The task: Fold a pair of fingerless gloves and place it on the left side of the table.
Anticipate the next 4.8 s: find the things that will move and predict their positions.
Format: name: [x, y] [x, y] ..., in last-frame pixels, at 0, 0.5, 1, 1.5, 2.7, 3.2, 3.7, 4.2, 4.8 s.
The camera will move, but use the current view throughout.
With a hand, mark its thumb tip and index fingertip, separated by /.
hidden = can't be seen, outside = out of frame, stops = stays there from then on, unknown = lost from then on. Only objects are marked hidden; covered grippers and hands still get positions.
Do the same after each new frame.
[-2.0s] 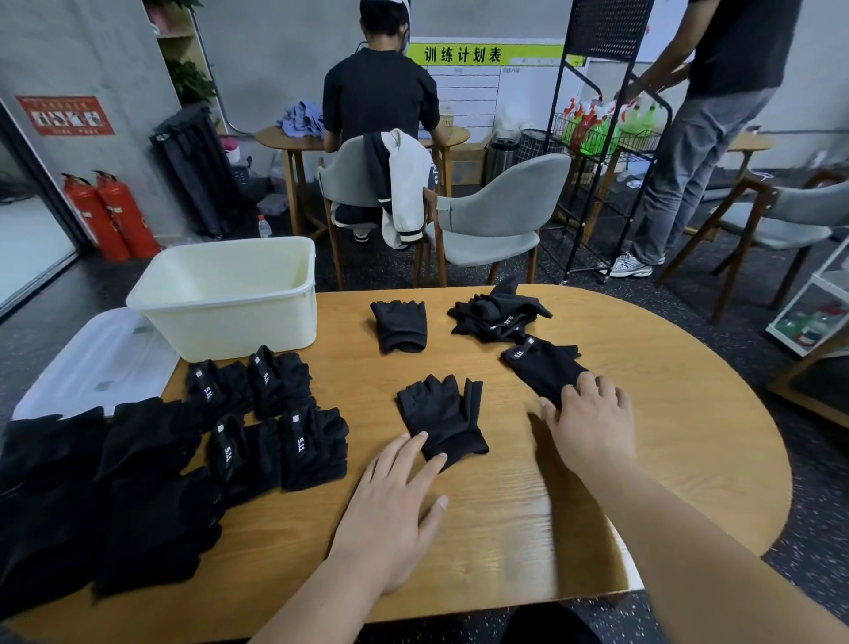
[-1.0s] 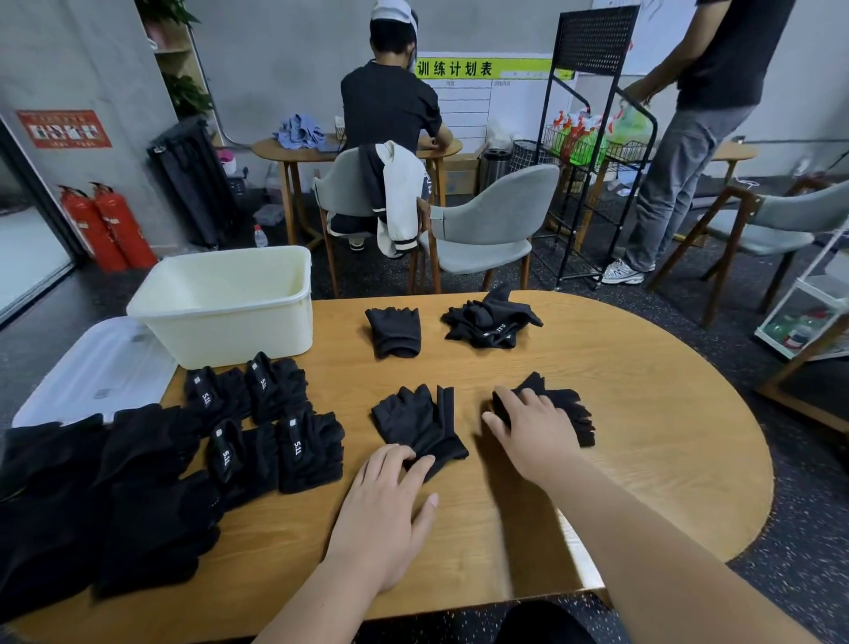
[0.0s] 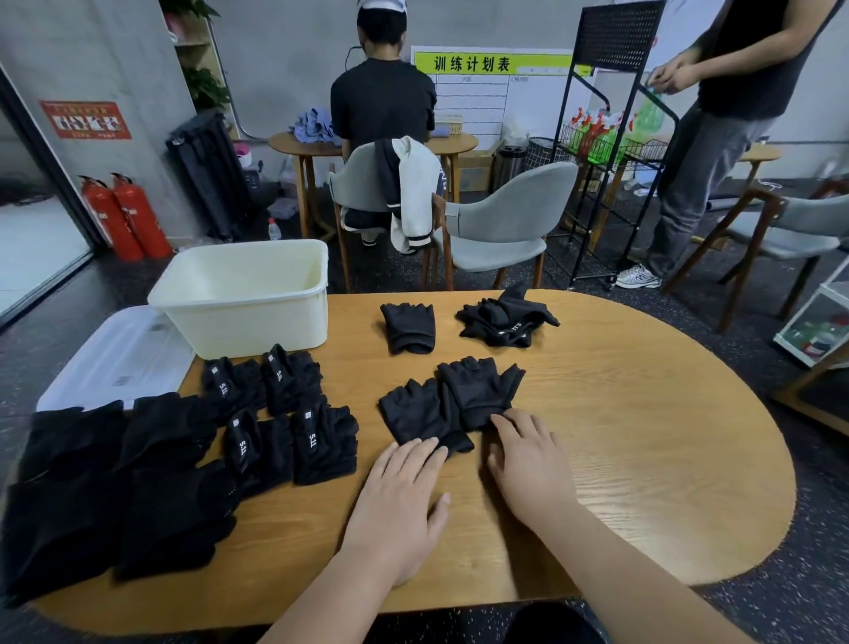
black fingerless glove: [423, 416] [402, 407] [401, 405] [402, 403] [402, 403] [402, 403] [452, 442] [486, 443] [490, 451]
black fingerless glove: [479, 389] [459, 373] [459, 374] [500, 374] stops
black fingerless glove: [409, 327] [409, 327] [409, 327] [409, 327] [426, 322] [427, 415] [430, 421] [418, 453] [418, 451]
left hand: [450, 486]/[445, 437] [444, 479]/[426, 426] [445, 478]/[435, 432] [444, 481]/[435, 437] [447, 492]/[441, 449] [428, 493]/[418, 457] [450, 500]/[438, 448] [432, 523]/[420, 486] [438, 522]/[430, 487]
right hand: [497, 445]/[497, 414] [467, 429]/[468, 390] [470, 424]/[471, 397] [422, 364]/[424, 349] [455, 339]/[456, 307] [450, 473]/[437, 427] [470, 505]/[465, 478] [491, 473]/[501, 445] [497, 476]/[495, 468]

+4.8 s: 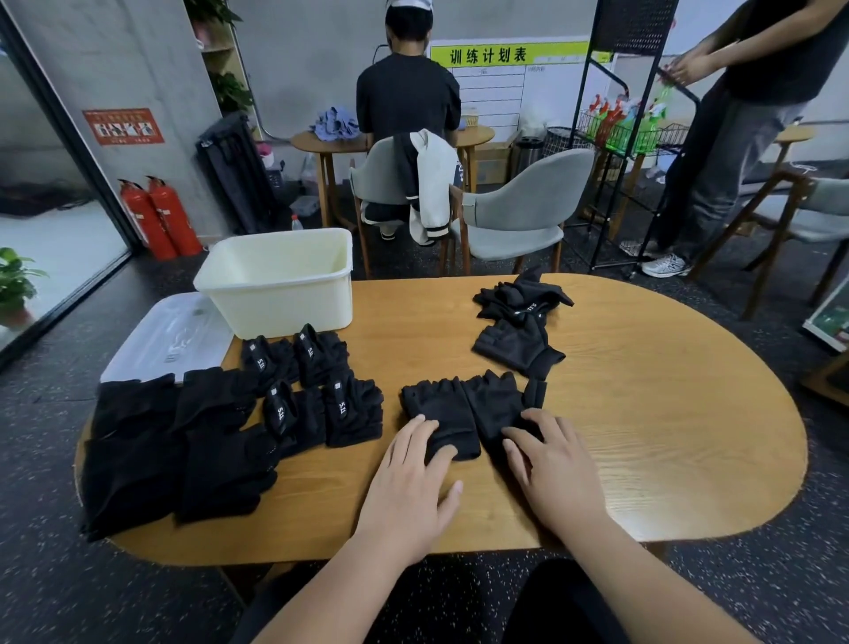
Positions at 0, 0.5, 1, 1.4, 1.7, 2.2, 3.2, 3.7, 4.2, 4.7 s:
black fingerless glove: [505, 410] [521, 432] [534, 435] [545, 432] [519, 407] [453, 423] [445, 430] [438, 428] [449, 434] [457, 449]
black fingerless glove: [439, 416] [434, 419] [460, 436] [458, 437] [456, 436] [444, 440] [439, 443] [431, 439] [445, 442] [457, 455]
left hand: [458, 477]/[450, 449] [462, 478]/[451, 433] [476, 505]/[471, 450] [460, 499]/[455, 450] [458, 502]/[452, 452] [457, 506]/[450, 464] [452, 500]/[447, 453] [446, 495]/[441, 462] [440, 490]/[430, 453] [446, 486]/[445, 446]
right hand: [513, 439]/[511, 433] [533, 457]/[571, 447] [540, 456]/[571, 455] [565, 433]/[583, 419] [532, 390]/[535, 367] [466, 456]/[451, 423] [475, 458]/[458, 442] [430, 431]/[425, 398] [433, 435]/[437, 397] [474, 450]/[465, 429]

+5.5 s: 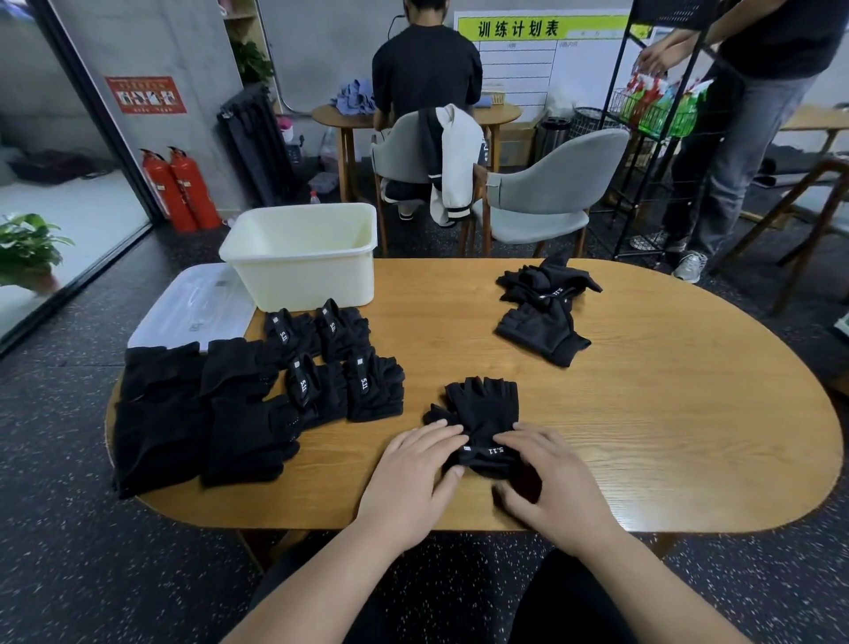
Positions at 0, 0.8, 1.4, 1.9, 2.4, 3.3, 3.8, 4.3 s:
black fingerless glove: [482, 422] [493, 442] [497, 429] [488, 422] [480, 417] [450, 387] [408, 331] [386, 316]
black fingerless glove: [475, 429] [492, 447] [496, 434] [487, 426] [479, 419] [451, 390] [409, 334] [387, 319]
left hand: [461, 460]/[467, 428] [474, 437]/[462, 412] [494, 473]/[482, 413] [494, 472]/[479, 412] [488, 479]/[482, 428] [408, 424]/[404, 384] [401, 418]/[388, 382] [403, 419]/[386, 379]
right hand: [500, 480]/[496, 438] [514, 451]/[519, 417] [516, 435]/[525, 413] [495, 437]/[500, 391] [489, 436]/[500, 399] [471, 412]/[467, 383] [424, 351]/[422, 327] [383, 334]/[395, 316]

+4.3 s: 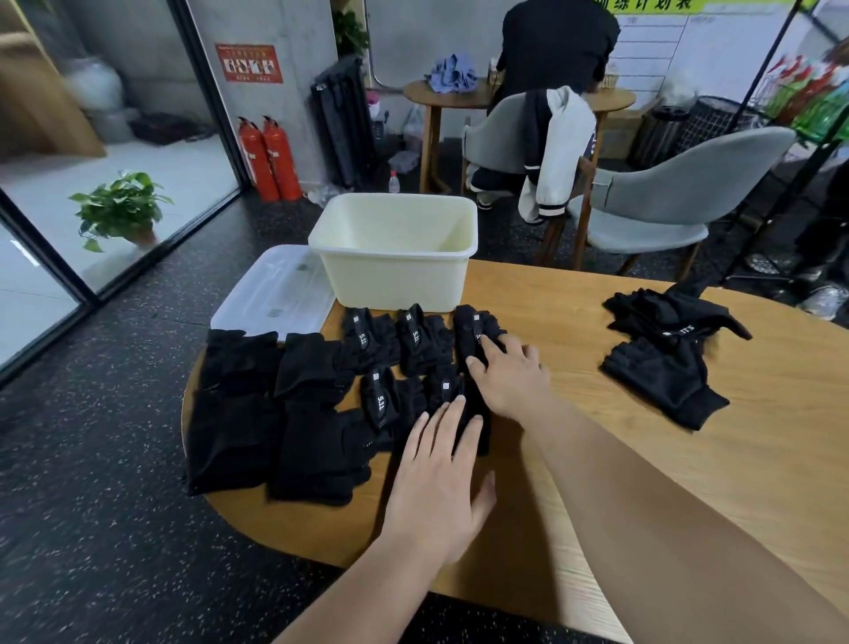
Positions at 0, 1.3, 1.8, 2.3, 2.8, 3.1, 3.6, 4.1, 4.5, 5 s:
black fingerless glove: [663, 380] [615, 390] [621, 392] [621, 392] [621, 392] [621, 392] [600, 396] [586, 395] [588, 398] [567, 437]
black fingerless glove: hidden hidden hidden [698, 309] [717, 330] [713, 331] [706, 351] [720, 388] [723, 436] [741, 501]
pile of black gloves: [674, 315] [674, 315] [674, 315] [677, 315] [698, 326] [692, 328] [671, 335] stops
left hand: [491, 467]/[474, 413] [552, 474]/[543, 431] [620, 461]/[606, 407] [624, 461]/[608, 409] [625, 466]/[611, 412] [630, 475]/[622, 418] [617, 463]/[602, 412] [616, 466]/[603, 415] [616, 473]/[611, 428] [608, 524]/[589, 495]
right hand: [472, 355]/[485, 333] [616, 415]/[621, 392] [665, 370]/[664, 347] [649, 340]/[659, 322] [675, 380]/[677, 349] [669, 363]/[683, 345] [690, 402]/[683, 385] [721, 441]/[708, 409] [677, 492]/[676, 466] [675, 527]/[663, 467]

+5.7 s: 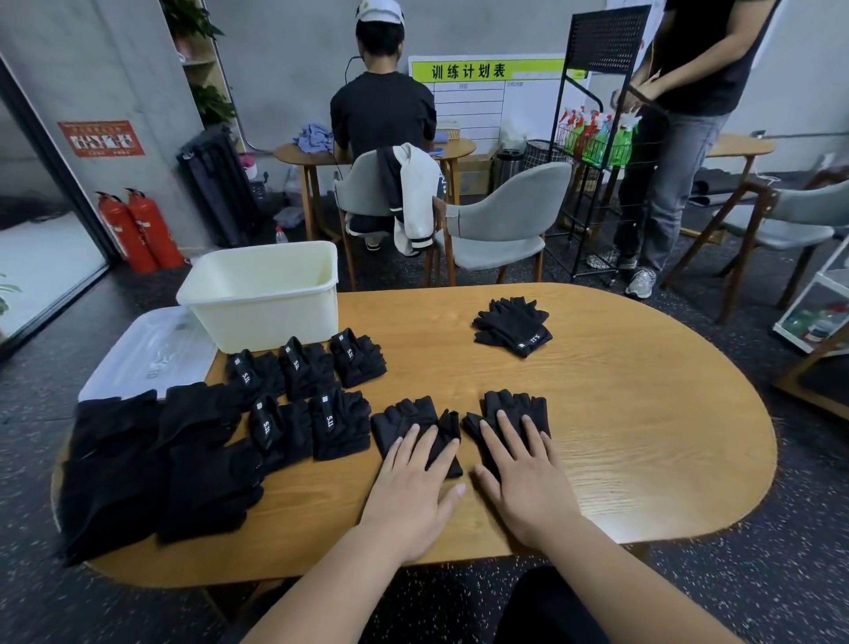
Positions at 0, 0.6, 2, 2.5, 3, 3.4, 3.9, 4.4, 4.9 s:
black fingerless glove: [417, 432] [413, 435] [508, 402] [559, 416] [492, 409] [486, 417] [485, 419] [482, 422] [481, 436]
black fingerless glove: [509, 425] [500, 426] [490, 437] [490, 437] [490, 437] [477, 437] [475, 427] [467, 425] [470, 436]
left hand: [463, 480]/[455, 432] [462, 485]/[443, 467] [462, 444]/[462, 424] [494, 490]/[485, 441] [486, 497]/[472, 449] [484, 497]/[471, 455] [485, 498]/[477, 446] [477, 490]/[470, 451] [463, 484]/[462, 447]
right hand: [478, 461]/[486, 417] [490, 474]/[487, 450] [540, 395]/[537, 394] [595, 420]/[591, 424] [508, 440]/[493, 415] [510, 442]/[503, 418] [489, 445]/[487, 437] [465, 418]/[462, 389] [459, 445]/[460, 401]

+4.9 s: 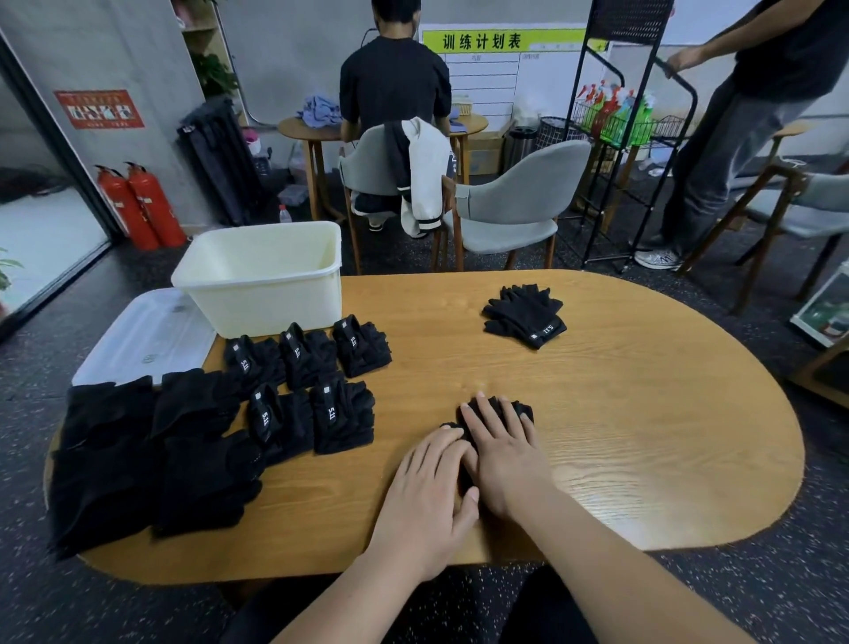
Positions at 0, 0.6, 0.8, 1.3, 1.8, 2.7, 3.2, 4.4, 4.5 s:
black fingerless glove: [491, 433] [492, 447] [489, 447] [486, 443] [490, 450] [494, 467] [488, 456] [380, 512] [357, 520]
black fingerless glove: [483, 440] [488, 460] [485, 459] [483, 454] [491, 461] [497, 479] [490, 466] [359, 555] [331, 567]
left hand: [472, 486]/[471, 446] [470, 478]/[467, 441] [487, 504]/[489, 456] [474, 484]/[479, 449] [469, 480]/[470, 455] [469, 480]/[472, 464] [492, 506]/[486, 447] [360, 540]/[368, 496] [344, 535]/[351, 502]
right hand: [467, 442]/[469, 396] [517, 478]/[503, 458] [515, 480]/[501, 457] [516, 501]/[507, 467] [527, 475]/[517, 448] [514, 477]/[516, 443] [495, 478]/[494, 427] [395, 516]/[384, 483] [372, 524]/[368, 496]

